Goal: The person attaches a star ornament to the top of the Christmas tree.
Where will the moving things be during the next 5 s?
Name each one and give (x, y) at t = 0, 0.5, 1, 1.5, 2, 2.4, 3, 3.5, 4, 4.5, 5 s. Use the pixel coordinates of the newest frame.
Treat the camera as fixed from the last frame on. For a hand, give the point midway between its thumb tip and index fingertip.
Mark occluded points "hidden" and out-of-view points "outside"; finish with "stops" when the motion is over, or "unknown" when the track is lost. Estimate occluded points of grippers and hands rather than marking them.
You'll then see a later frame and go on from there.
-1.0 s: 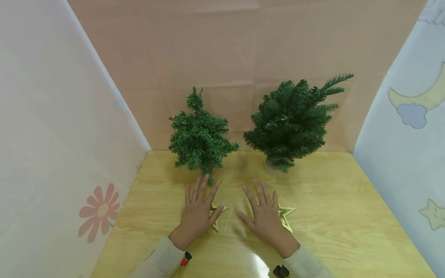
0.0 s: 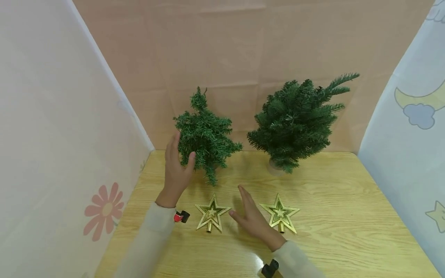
left hand: (189, 143) (183, 135) (184, 135) (187, 136) stops
right hand: (238, 200) (231, 203) (227, 209) (223, 215) (223, 217) (222, 219) (221, 219) (223, 217) stops

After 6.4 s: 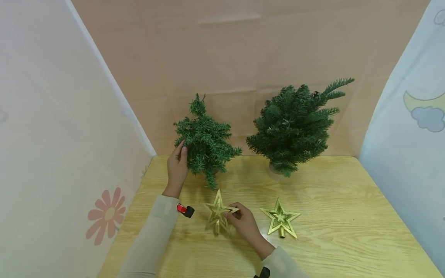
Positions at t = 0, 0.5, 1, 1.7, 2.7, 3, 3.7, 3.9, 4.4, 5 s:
gold star tree topper: (218, 211) (220, 205) (221, 199) (222, 196) (223, 187) (224, 183) (226, 176) (226, 175) (224, 168) (222, 161)
right hand: (228, 214) (230, 207) (231, 204) (233, 198) (235, 189) (236, 184) (238, 177) (239, 176) (238, 170) (238, 161)

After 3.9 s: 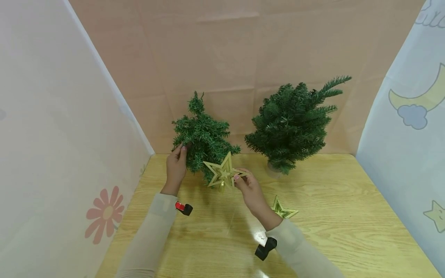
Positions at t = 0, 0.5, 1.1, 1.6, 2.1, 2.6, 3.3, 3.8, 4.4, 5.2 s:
gold star tree topper: (225, 173) (223, 166) (221, 160) (225, 152) (223, 151) (219, 146) (216, 142) (214, 142) (215, 133) (213, 128)
right hand: (238, 174) (237, 168) (237, 159) (240, 151) (238, 150) (235, 145) (231, 140) (230, 138) (232, 130) (230, 125)

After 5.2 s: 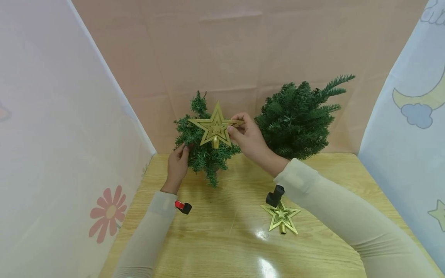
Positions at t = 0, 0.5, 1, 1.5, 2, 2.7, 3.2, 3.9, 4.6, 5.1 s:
gold star tree topper: (216, 127) (216, 121) (214, 108) (213, 101) (213, 95) (207, 84) (204, 77) (200, 70) stops
right hand: (233, 125) (233, 117) (233, 106) (233, 97) (233, 90) (227, 78) (224, 71) (221, 65) (218, 66) (219, 68)

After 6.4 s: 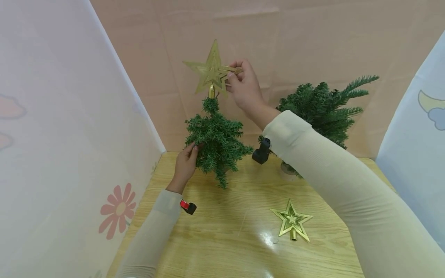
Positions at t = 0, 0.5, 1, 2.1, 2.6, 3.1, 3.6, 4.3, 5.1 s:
right hand: (232, 68) (228, 67) (223, 67) (222, 69) (218, 70) (218, 71) (219, 70) (222, 73) (216, 79)

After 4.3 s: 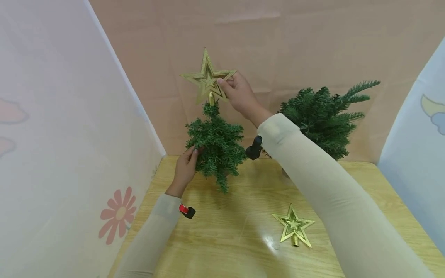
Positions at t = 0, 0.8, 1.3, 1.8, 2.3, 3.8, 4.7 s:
right hand: (223, 78) (218, 84) (219, 89) (218, 85) (219, 88) (223, 85) (230, 81)

